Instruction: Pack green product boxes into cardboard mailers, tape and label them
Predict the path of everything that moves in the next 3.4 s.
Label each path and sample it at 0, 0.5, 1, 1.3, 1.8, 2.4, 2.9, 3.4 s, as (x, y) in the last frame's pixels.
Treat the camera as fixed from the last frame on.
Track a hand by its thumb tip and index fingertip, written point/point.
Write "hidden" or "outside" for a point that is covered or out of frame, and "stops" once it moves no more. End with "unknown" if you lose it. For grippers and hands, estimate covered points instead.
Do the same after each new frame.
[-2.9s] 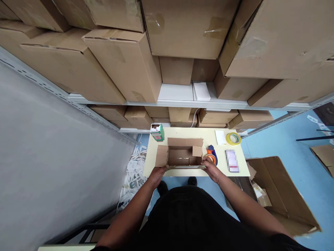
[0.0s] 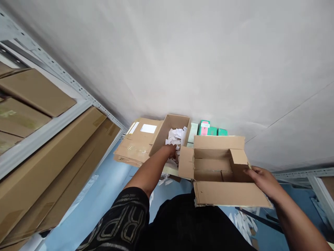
small open cardboard mailer box: (217, 169) (210, 158) (206, 157) (201, 156) (201, 157) (216, 159) (221, 190) outside
wad of crumpled white packing paper: hidden hidden hidden (158, 128) (189, 148) (206, 151) stops
right hand: (244, 170)/(242, 173) (235, 161)/(233, 166) (230, 169)/(228, 173) (225, 167)/(223, 171) (224, 168)/(222, 172) (242, 172)/(241, 179) (239, 220)/(233, 217) outside

